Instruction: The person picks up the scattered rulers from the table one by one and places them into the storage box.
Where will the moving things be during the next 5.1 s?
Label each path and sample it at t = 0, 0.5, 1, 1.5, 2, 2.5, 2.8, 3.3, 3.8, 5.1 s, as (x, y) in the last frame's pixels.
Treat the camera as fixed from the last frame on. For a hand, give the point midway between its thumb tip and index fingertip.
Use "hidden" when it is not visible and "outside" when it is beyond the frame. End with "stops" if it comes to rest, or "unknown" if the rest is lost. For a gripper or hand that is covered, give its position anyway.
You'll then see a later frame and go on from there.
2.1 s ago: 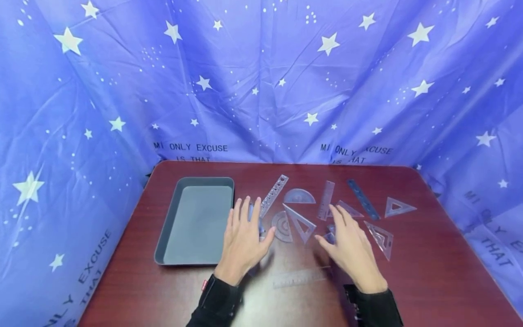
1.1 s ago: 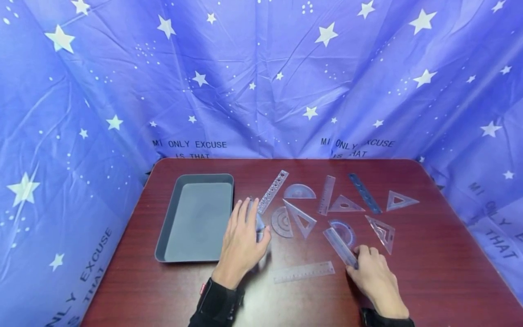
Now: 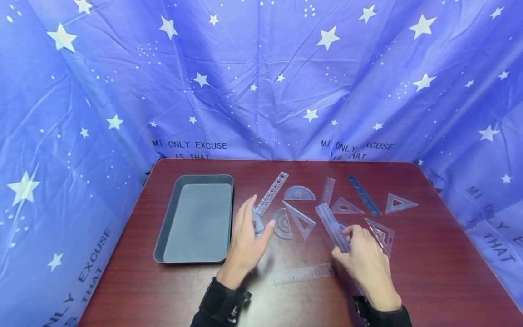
long clear bluish ruler: (345, 247) (306, 240) (301, 240) (286, 232) (228, 204) (199, 211) (193, 215) (189, 212) stops
left hand: (268, 209) (291, 227) (295, 231) (281, 221) (226, 191) (200, 196) (194, 200) (188, 202) (203, 191) (246, 218)
right hand: (346, 244) (307, 236) (302, 237) (297, 232) (314, 242) (313, 252) (308, 263) (306, 268) (305, 268) (309, 271)

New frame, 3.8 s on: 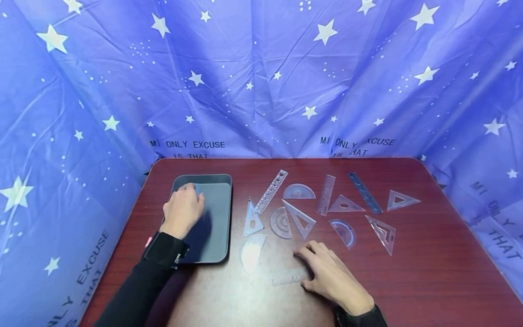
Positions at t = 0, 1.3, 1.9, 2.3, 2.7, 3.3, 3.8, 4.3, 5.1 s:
clear ruler with dark markings: (302, 275) (301, 271) (309, 239) (298, 239) (292, 240) (254, 215) (206, 206) (202, 209) (201, 210)
left hand: (200, 192) (243, 219) (265, 225) (292, 235) (291, 237) (255, 209) (208, 197) (201, 202) (201, 204)
right hand: (303, 269) (308, 272) (312, 240) (298, 238) (296, 239) (288, 239) (318, 243) (329, 249) (332, 247)

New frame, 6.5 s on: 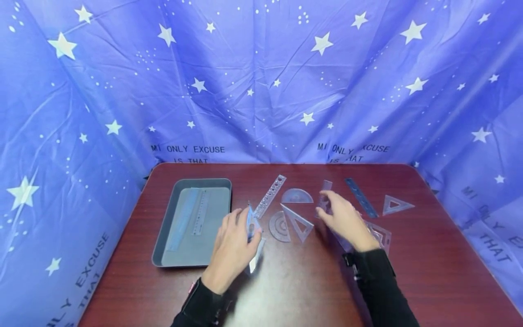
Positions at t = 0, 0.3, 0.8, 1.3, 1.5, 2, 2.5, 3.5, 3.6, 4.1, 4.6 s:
short clear ruler: (324, 199) (324, 199) (324, 199) (323, 198) (322, 197) (321, 196) (307, 219) (279, 228) (277, 227) (261, 216) (216, 200)
left hand: (257, 219) (259, 223) (261, 224) (261, 224) (261, 225) (263, 223) (279, 222) (280, 226) (279, 226) (261, 212) (216, 194)
right hand: (324, 202) (331, 187) (326, 194) (323, 190) (322, 190) (321, 188) (305, 204) (284, 216) (283, 217) (300, 225) (326, 233)

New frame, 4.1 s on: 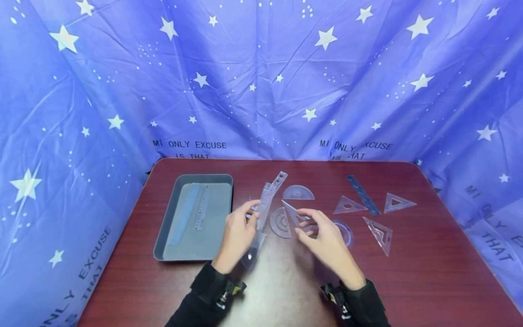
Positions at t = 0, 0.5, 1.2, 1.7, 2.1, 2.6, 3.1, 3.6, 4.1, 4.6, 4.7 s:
short clear ruler: (262, 213) (217, 195) (211, 205) hidden hidden hidden (215, 207) stops
left hand: (262, 208) (218, 190) (210, 204) (211, 204) (222, 195) (239, 196) (257, 215) (265, 224) (270, 227) (273, 229) (275, 230)
right hand: (301, 222) (327, 230) (332, 246) (332, 247) (330, 246) (326, 244) (333, 227) (355, 202) (365, 188) (365, 195) (365, 195)

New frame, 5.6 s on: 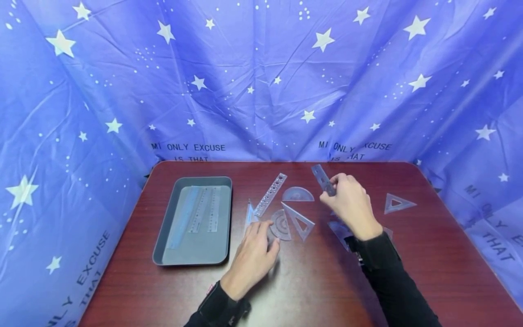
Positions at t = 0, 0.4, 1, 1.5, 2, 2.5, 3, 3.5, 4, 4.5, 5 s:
teal patterned ruler: (329, 189) (309, 209) (291, 228) (288, 228) (287, 228) (259, 222) (218, 212) (214, 211) (223, 209) stops
left hand: (278, 231) (282, 228) (284, 224) (281, 226) (279, 225) (255, 212) (216, 202) (213, 199) (223, 199) (220, 203) (235, 186)
right hand: (333, 190) (311, 209) (293, 227) (290, 228) (288, 231) (304, 235) (324, 246) (326, 252) (325, 256) stops

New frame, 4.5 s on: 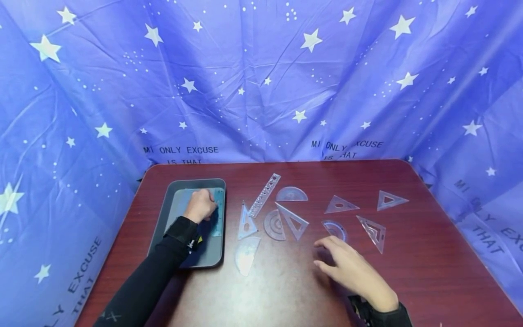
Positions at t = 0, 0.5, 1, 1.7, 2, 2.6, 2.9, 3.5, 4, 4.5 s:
clear stencil ruler with holes: (264, 195) (264, 195) (264, 195) (264, 195) (267, 193) (271, 182) (277, 189) (277, 200) (210, 182) (177, 196)
left hand: (213, 205) (228, 187) (258, 184) (269, 197) (271, 198) (275, 190) (281, 194) (279, 206) (214, 187) (180, 207)
right hand: (318, 256) (317, 258) (315, 259) (317, 258) (317, 259) (315, 259) (315, 246) (305, 234) (312, 237) (314, 237)

